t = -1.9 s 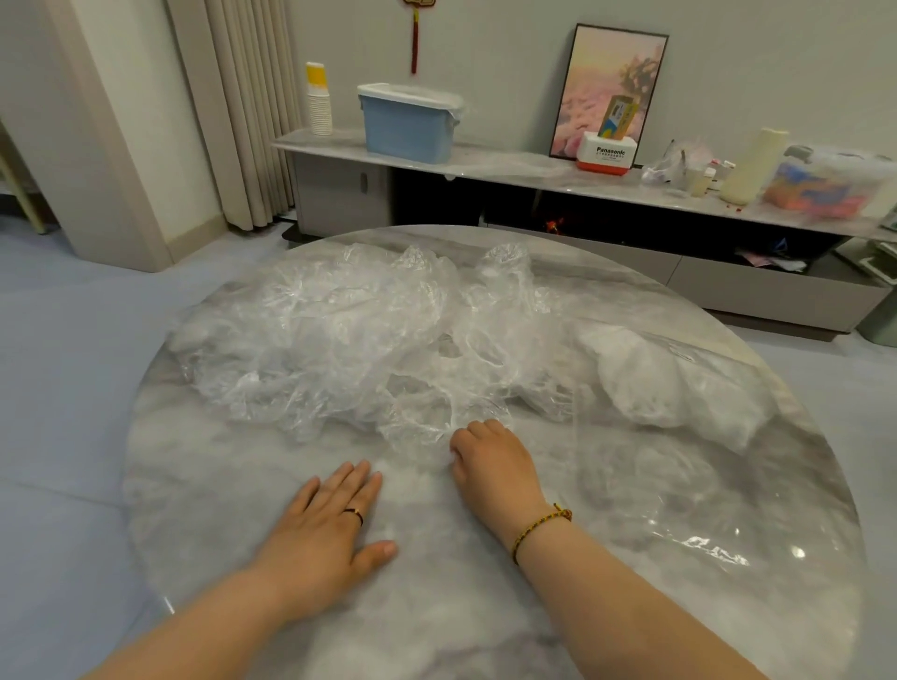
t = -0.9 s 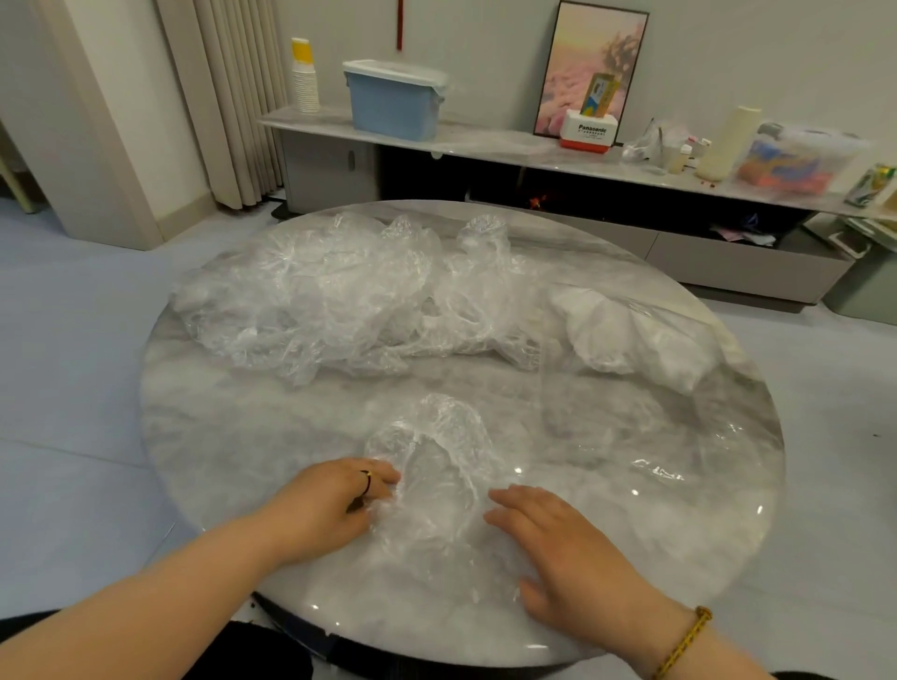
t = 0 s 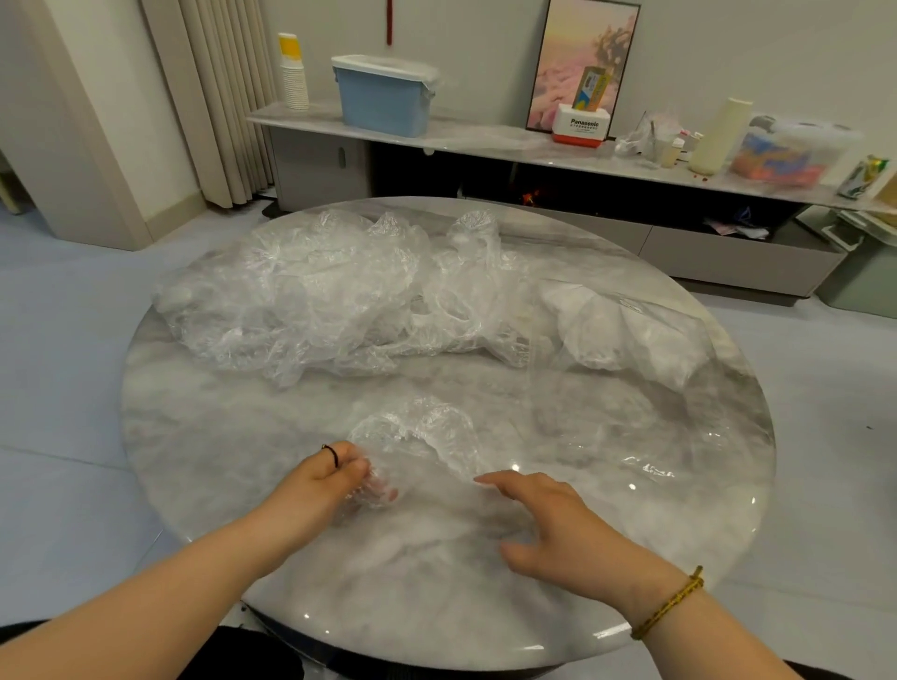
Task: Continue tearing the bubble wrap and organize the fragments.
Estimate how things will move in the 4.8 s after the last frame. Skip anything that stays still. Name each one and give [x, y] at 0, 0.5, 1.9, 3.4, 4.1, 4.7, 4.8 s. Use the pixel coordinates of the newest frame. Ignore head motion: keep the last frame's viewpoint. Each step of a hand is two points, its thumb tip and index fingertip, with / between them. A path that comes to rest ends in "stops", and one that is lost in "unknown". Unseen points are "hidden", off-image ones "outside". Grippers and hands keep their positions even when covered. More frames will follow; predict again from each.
clear elastic plastic cover: [421, 456] [421, 463] [422, 473] [427, 477] [443, 484] [448, 490] [449, 490]
left hand: [362, 459]/[374, 479] [356, 447]/[357, 469] [415, 488]/[415, 411] [414, 570]/[426, 485] [413, 451]/[419, 405] [436, 513]/[418, 514] [441, 493]/[419, 509]
right hand: [494, 530]/[462, 473] [492, 460]/[477, 467] [431, 453]/[425, 481] [447, 483]/[451, 497] [482, 464]/[473, 452] [446, 508]/[438, 514] [449, 515]/[444, 519]

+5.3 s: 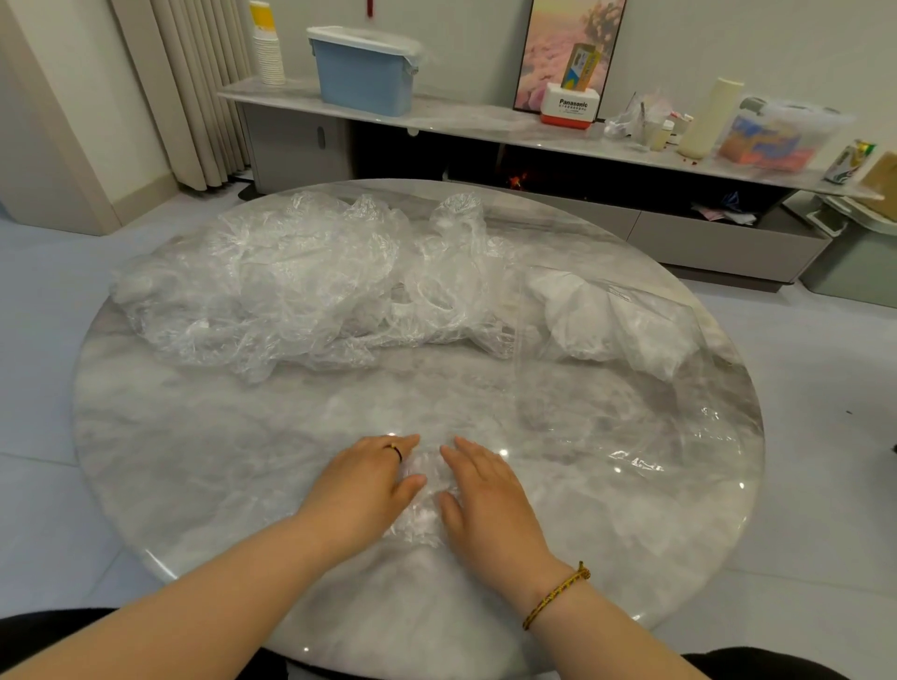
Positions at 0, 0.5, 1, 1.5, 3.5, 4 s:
clear elastic plastic cover: [425, 498] [408, 491] [491, 462] [621, 422] [573, 312] [565, 322]
clear plastic storage bag: [617, 358] [617, 358] [617, 358] [617, 358] [588, 358] [584, 363]
left hand: [444, 461]/[426, 412] [416, 464]/[395, 469] [463, 437]/[454, 411] [544, 386]/[541, 361] [493, 420]/[531, 332] [491, 417]/[524, 331]
right hand: [434, 485]/[432, 430] [459, 449]/[477, 415] [506, 429]/[493, 441] [635, 403]/[632, 401] [563, 307]/[574, 298] [527, 331]/[533, 300]

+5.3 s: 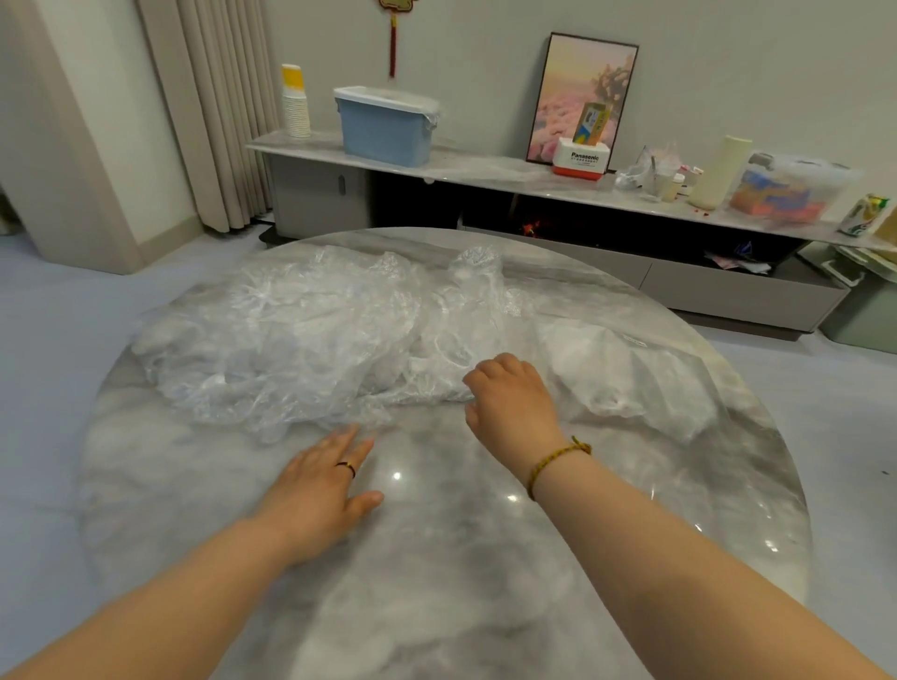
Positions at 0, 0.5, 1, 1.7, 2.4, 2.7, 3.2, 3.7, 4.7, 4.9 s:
clear elastic plastic cover: [469, 351] [463, 344] [443, 410] [435, 543] [466, 557] [471, 569] [455, 558] [449, 573] [462, 599] [461, 596]
left hand: [394, 484]/[371, 421] [354, 506]/[368, 427] [378, 497]/[355, 409] [393, 647]/[398, 629] [419, 613]/[404, 550] [441, 622]/[420, 592] [366, 532]/[381, 537] [380, 502]/[390, 456] [455, 625]/[445, 517] [427, 522]/[425, 485]
right hand: [472, 386]/[464, 377] [484, 374]/[475, 373] [445, 460]/[449, 480] [531, 621]/[511, 612] [565, 642]/[556, 650] [545, 649]/[545, 639] [523, 539]/[528, 550] [518, 530]/[526, 509] [463, 609]/[460, 542] [513, 553]/[508, 532]

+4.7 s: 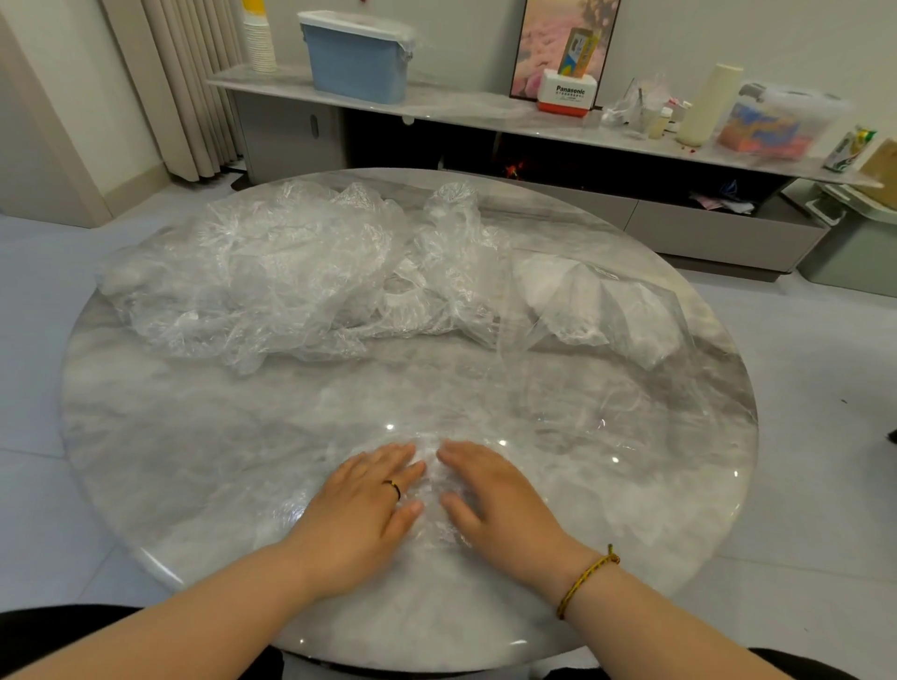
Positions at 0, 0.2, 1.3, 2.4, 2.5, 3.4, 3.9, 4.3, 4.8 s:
clear elastic plastic cover: [432, 498] [432, 498] [437, 481] [452, 468] [452, 466] [423, 474] [435, 452] [455, 427] [506, 434]
left hand: [419, 510]/[419, 435] [399, 436]/[398, 406] [375, 497]/[417, 488] [428, 481]/[431, 498] [430, 461]/[428, 497] [430, 484]/[412, 488] [417, 497]/[413, 504] [431, 461]/[432, 409] [497, 501]/[505, 396]
right hand: [432, 506]/[433, 456] [480, 460]/[477, 444] [448, 500]/[449, 518] [487, 432]/[484, 439] [489, 431]/[486, 438] [424, 466]/[423, 454] [435, 458]/[458, 421] [437, 445]/[444, 454] [500, 409]/[490, 411]

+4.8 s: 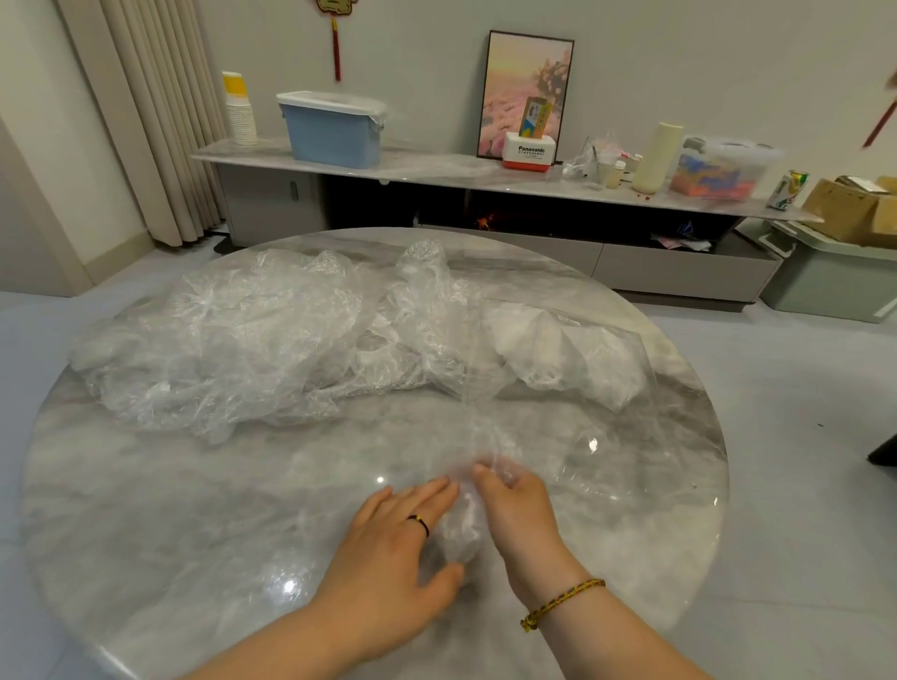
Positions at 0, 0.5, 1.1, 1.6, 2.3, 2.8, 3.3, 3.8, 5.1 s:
clear elastic plastic cover: [474, 491] [601, 444] [529, 454] [518, 398] [529, 364] [525, 356] [522, 348] hidden hidden
clear plastic storage bag: [568, 390] [568, 390] [561, 386] [546, 393] [542, 392] [540, 380] [553, 382] [571, 382] [572, 386]
left hand: [461, 564]/[469, 452] [501, 413]/[496, 399] [467, 422]/[492, 353] [448, 451]/[471, 380] [442, 444]/[463, 372] [449, 447]/[469, 371] [455, 439]/[467, 366] [493, 433]/[520, 370] [330, 482]/[348, 421]
right hand: [468, 464]/[456, 469] [607, 440]/[621, 438] [542, 438]/[517, 404] [502, 429]/[503, 352] [521, 338]/[520, 331] unknown

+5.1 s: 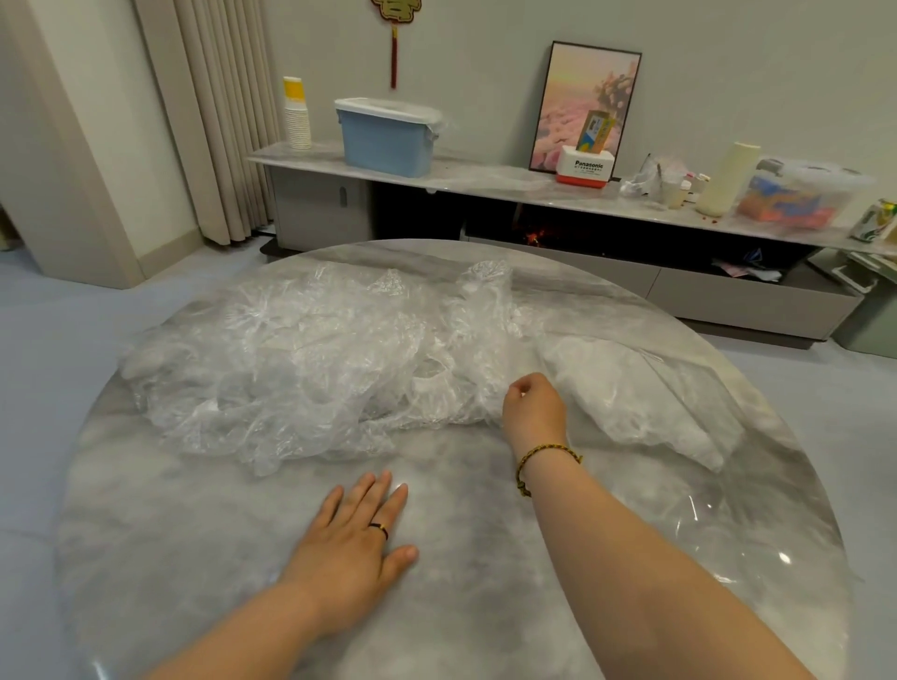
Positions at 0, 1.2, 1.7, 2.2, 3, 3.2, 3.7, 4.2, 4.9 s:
clear elastic plastic cover: [491, 372] [438, 455] [451, 600] [452, 534] [451, 563] [448, 576] [444, 591] [432, 573] [461, 594]
left hand: [403, 561]/[404, 461] [382, 518]/[369, 468] [346, 461]/[371, 520] [379, 504]/[399, 514] outside outside [375, 601]/[376, 626] [343, 528]/[351, 557] [459, 591]/[433, 608]
right hand: [521, 384]/[511, 387] [464, 553]/[425, 536] [528, 626]/[493, 616] [492, 580]/[524, 498] outside/[452, 667] [546, 662]/[489, 632] [524, 654]/[516, 673] [498, 626]/[521, 630] [522, 607]/[503, 554]

